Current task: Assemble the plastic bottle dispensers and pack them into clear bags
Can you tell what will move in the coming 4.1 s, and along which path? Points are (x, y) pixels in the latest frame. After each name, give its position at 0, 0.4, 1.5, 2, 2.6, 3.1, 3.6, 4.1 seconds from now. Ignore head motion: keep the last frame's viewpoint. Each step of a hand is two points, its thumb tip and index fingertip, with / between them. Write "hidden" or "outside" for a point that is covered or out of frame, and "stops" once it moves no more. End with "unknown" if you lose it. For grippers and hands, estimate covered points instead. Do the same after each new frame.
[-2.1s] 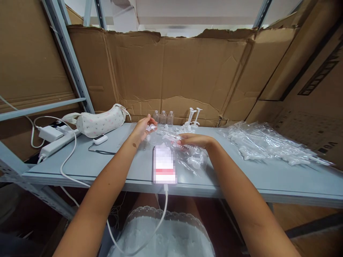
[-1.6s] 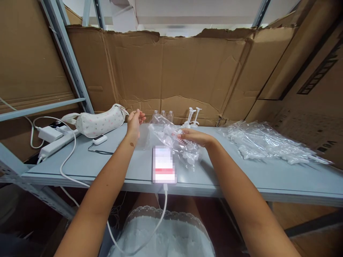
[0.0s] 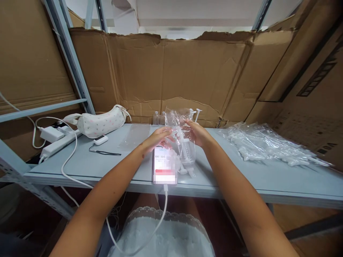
clear bag with dispenser parts: (181, 144) (181, 148) (180, 149) (182, 148) (181, 153) (182, 155) stops
left hand: (174, 130)/(174, 132) (170, 128)/(169, 127) (182, 141)/(177, 135) (176, 136)/(177, 139) (164, 128)/(167, 124) (165, 127)/(168, 127) (168, 129)/(167, 128) (167, 132)/(169, 130)
right hand: (182, 120)/(178, 122) (180, 122)/(178, 125) (177, 126)/(178, 127) (185, 121)/(186, 124) (183, 126)/(180, 123) (183, 126)/(181, 125) (183, 124)/(182, 123) (180, 128)/(187, 133)

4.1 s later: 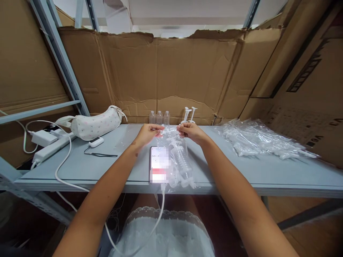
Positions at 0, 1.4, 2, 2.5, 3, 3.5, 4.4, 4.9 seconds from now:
clear bag with dispenser parts: (178, 155) (177, 154) (181, 150) (180, 141) (167, 122) (178, 111) (176, 104) (184, 110)
left hand: (163, 131)/(165, 129) (163, 133)/(166, 128) (174, 138)/(177, 133) (171, 147)/(179, 132) (162, 131)/(168, 119) (163, 136)/(170, 131) (170, 131)/(166, 134) (172, 137)/(168, 137)
right hand: (175, 127)/(182, 132) (172, 128)/(174, 130) (181, 121)/(183, 123) (186, 116)/(186, 122) (172, 130)/(169, 129) (180, 119)/(182, 120) (180, 116)/(184, 115) (185, 122)/(189, 121)

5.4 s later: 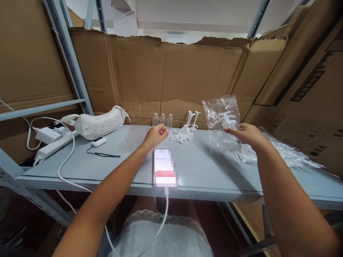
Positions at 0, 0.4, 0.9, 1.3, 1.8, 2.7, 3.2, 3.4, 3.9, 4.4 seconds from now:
clear bag with dispenser parts: (220, 133) (233, 143) stops
clear ribbed plastic bottle: (155, 119) (155, 119) (157, 119) (157, 119) (158, 118) (180, 126) (177, 129) stops
left hand: (168, 132)/(166, 134) (161, 136)/(162, 133) (159, 128)/(158, 117) (159, 124)/(158, 113) (159, 121)/(159, 115) (161, 136)/(164, 134) (164, 129)/(167, 125) (165, 127)/(166, 123) (166, 123)/(165, 125) (166, 127)/(166, 123)

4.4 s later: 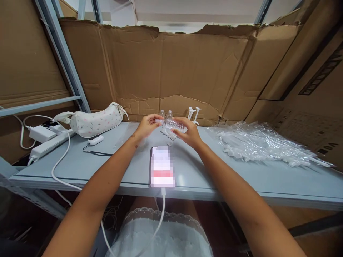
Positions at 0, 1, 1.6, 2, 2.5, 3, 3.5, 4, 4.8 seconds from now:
clear ribbed plastic bottle: (174, 125) (175, 132) (171, 129) (171, 129) (171, 126) (178, 126) (176, 129) (173, 130) (172, 130)
white nozzle cap: (159, 121) (160, 129) (159, 128) (157, 128) (157, 127) (164, 124) (165, 129) (163, 133) hidden
left hand: (163, 124)/(163, 120) (163, 126)/(155, 132) (159, 124)/(156, 132) (159, 124)/(156, 132) (159, 121)/(157, 130) (170, 126)/(166, 126) (171, 131)/(166, 135) (166, 135)/(165, 133) (167, 135)/(168, 132)
right hand: (171, 129)/(171, 121) (174, 121)/(173, 131) (172, 127)/(173, 129) (168, 132)/(168, 126) (170, 130)/(173, 122) (180, 115)/(180, 123) (177, 119)/(180, 124) (176, 120)/(180, 125) (174, 123)/(178, 124)

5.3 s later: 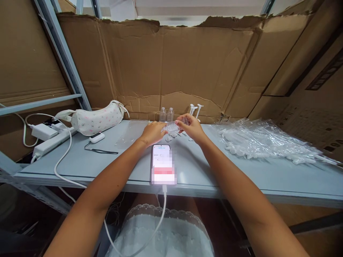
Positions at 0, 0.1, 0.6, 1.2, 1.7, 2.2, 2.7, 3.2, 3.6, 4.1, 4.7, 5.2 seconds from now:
clear ribbed plastic bottle: (173, 127) (173, 126) (175, 123) (171, 114) (172, 114) (173, 115) (174, 119) (174, 122) (173, 127) (174, 127) (170, 128) (171, 128)
white pump plunger: (193, 112) (193, 112) (193, 112) (193, 112) (191, 114) (199, 115) (214, 108) (198, 111) (191, 114) (181, 124) (177, 123) (180, 122)
left hand: (167, 132)/(168, 129) (166, 132)/(166, 129) (166, 126)/(166, 123) (164, 124)/(161, 122) (164, 124)/(162, 121) (164, 125)/(162, 121) (166, 127)/(164, 124) (171, 133)/(170, 122) (176, 135)/(172, 124) (169, 134)/(173, 121) (171, 135)/(173, 121) (180, 135)/(175, 126)
right hand: (174, 121)/(178, 121) (172, 124)/(176, 121) (178, 115)/(180, 121) (195, 114)/(193, 116) (188, 125)/(187, 123) (192, 125)/(192, 123) (198, 112)/(197, 107) (185, 115)/(184, 110) (179, 117)/(175, 116) (177, 116)/(177, 122) (172, 121)/(176, 121) (176, 119)/(179, 119)

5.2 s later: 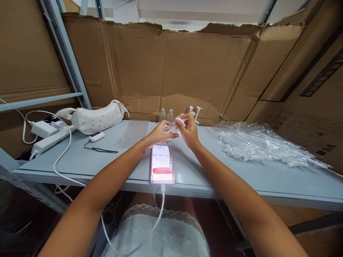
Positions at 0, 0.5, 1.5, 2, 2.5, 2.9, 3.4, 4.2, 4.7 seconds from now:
clear ribbed plastic bottle: (171, 128) (170, 131) (171, 124) (173, 128) (175, 124) (181, 116) (181, 118) (182, 112) (181, 114)
white nozzle cap: hidden hidden hidden hidden (160, 127) (166, 113) stops
white pump plunger: (180, 122) (177, 121) (180, 116) (186, 119) (189, 117) (195, 117) (197, 118) (201, 113) (201, 113)
empty clear plastic bag: (131, 134) (131, 134) (131, 134) (131, 134) (131, 134) (135, 134) (84, 164) (90, 159) (126, 144)
left hand: (179, 136)/(174, 126) (175, 122)/(178, 135) (176, 130)/(170, 127) (177, 135)/(171, 129) (164, 127)/(161, 121) (137, 146)/(137, 143) (120, 128)/(122, 130) (137, 113)/(135, 109) (162, 113)/(162, 111)
right hand: (176, 120)/(178, 120) (180, 117)/(177, 118) (178, 116)/(179, 114) (182, 114)/(181, 114) (185, 112)/(189, 115) (194, 112)/(197, 114) (191, 108)/(193, 117) (199, 105)/(196, 112) (198, 106)/(197, 113)

